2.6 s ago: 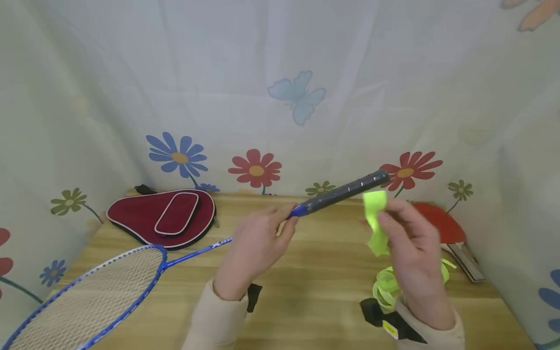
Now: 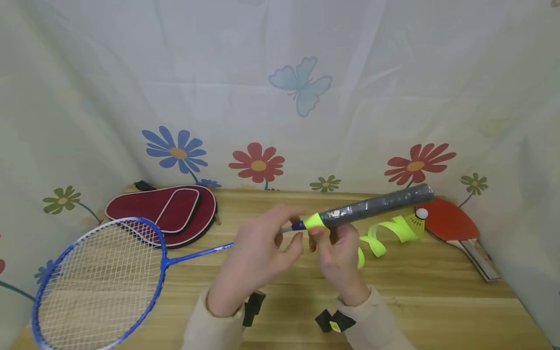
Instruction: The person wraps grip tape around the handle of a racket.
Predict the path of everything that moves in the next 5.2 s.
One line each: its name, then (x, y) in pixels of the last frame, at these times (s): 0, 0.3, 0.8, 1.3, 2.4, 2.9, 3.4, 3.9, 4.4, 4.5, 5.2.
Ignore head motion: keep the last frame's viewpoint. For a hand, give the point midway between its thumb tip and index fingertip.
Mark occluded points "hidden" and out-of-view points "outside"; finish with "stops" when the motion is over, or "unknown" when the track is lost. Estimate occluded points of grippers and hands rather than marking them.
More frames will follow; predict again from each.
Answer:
blue badminton racket: (220, 248) (223, 234) (218, 230) (215, 227) (217, 242) (214, 249) (217, 240) (202, 240) (205, 241) (206, 242) (205, 248)
left hand: (299, 222) (303, 218) (299, 212) (294, 216) (285, 211) (291, 220) (291, 225) (283, 214) (284, 220) stops
right hand: (305, 225) (307, 223) (301, 221) (298, 222) (301, 225) (295, 218) (298, 225) (299, 234) (303, 227) (305, 227) (298, 219)

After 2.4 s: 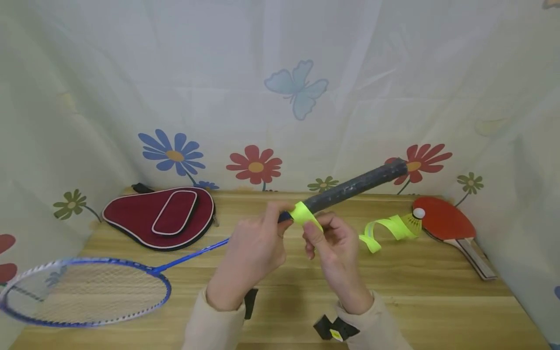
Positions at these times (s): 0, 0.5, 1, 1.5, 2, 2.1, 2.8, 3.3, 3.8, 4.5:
blue badminton racket: (215, 246) (212, 253) (216, 244) (200, 245) (204, 246) (204, 247) (203, 253) (209, 255) (204, 246) (206, 248)
left hand: (283, 214) (290, 223) (290, 228) (282, 217) (283, 223) (285, 224) (285, 224) (290, 227) (285, 218) (288, 233)

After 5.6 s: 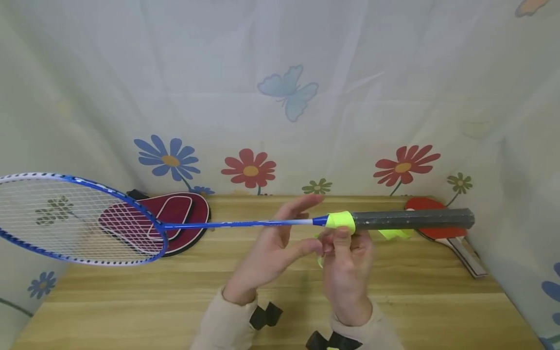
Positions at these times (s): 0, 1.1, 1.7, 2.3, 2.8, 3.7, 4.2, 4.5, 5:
blue badminton racket: (235, 225) (191, 224) (200, 212) (208, 210) (194, 221) (181, 216) (198, 202) (200, 201) (200, 207)
neon yellow grip tape: (341, 222) (314, 211) (319, 213) (325, 216) (318, 209) (312, 208) (317, 213) stops
left hand: (315, 219) (294, 202) (296, 203) (305, 207) (298, 203) (290, 200) (295, 200) (296, 200) (298, 205)
right hand: (329, 226) (302, 223) (316, 207) (317, 215) (309, 215) (307, 211) (310, 219) (309, 217) (313, 214)

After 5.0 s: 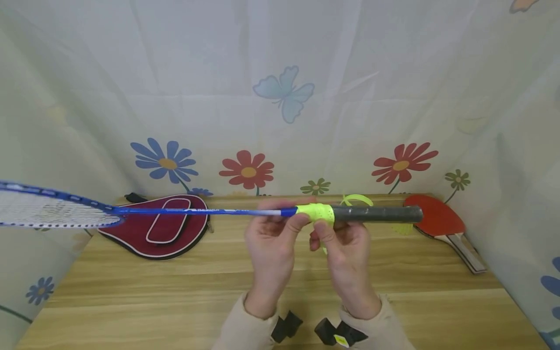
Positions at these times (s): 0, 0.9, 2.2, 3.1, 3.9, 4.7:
blue badminton racket: (197, 211) (197, 208) (187, 214) (175, 226) (176, 224) (189, 206)
left hand: (296, 206) (294, 202) (291, 207) (285, 204) (284, 206) (291, 201)

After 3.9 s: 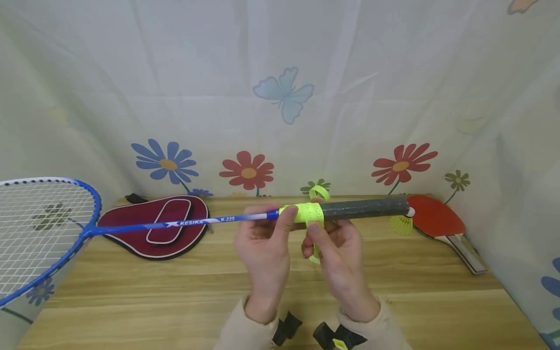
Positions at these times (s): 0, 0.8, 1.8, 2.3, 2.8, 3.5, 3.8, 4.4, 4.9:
blue badminton racket: (175, 225) (189, 207) (175, 230) (181, 218) (185, 216) (187, 217) (188, 214) (179, 222) (175, 228)
neon yellow grip tape: (308, 212) (312, 214) (314, 214) (315, 220) (319, 217) (316, 217) (317, 216) (319, 217) (314, 216)
left hand: (283, 207) (290, 202) (290, 211) (290, 212) (299, 209) (294, 211) (292, 211) (303, 211) (294, 209)
right hand: (304, 213) (310, 220) (312, 214) (309, 220) (316, 220) (311, 223) (311, 222) (316, 221) (311, 223)

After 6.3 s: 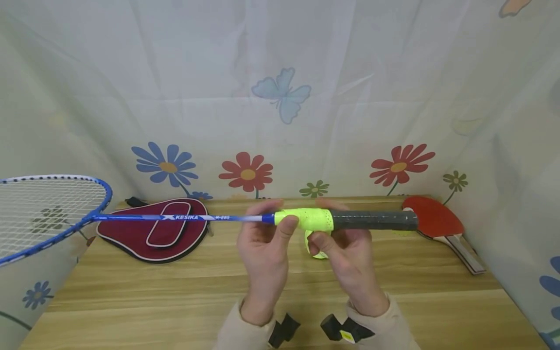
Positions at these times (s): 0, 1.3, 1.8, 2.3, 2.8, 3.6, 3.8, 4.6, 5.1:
blue badminton racket: (175, 218) (173, 215) (171, 215) (173, 215) (175, 212) (174, 217) (169, 213) (163, 229) (169, 219)

